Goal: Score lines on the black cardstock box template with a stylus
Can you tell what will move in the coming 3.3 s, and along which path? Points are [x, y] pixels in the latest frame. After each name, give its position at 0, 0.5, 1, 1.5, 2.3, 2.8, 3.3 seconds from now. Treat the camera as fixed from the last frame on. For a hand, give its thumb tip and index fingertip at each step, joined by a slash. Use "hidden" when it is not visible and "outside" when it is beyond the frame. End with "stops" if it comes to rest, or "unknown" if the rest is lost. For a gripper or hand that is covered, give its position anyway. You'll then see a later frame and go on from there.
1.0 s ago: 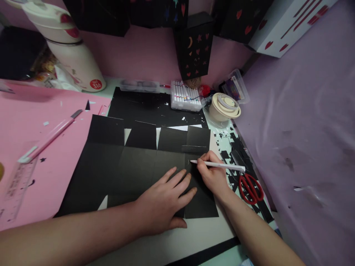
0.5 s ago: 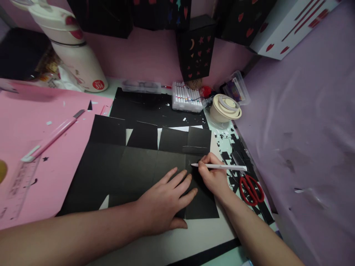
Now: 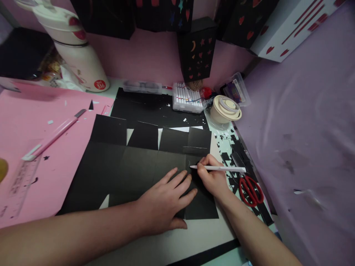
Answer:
white stylus pen: [218, 168] [216, 169] [226, 167] [238, 162] [223, 180] [218, 178] [219, 179]
right hand: [198, 164]/[203, 171] [196, 164]/[202, 172] [205, 161]/[210, 169] [219, 152]/[223, 160] [203, 167]/[206, 174] [200, 166]/[202, 173] [200, 167]/[202, 175]

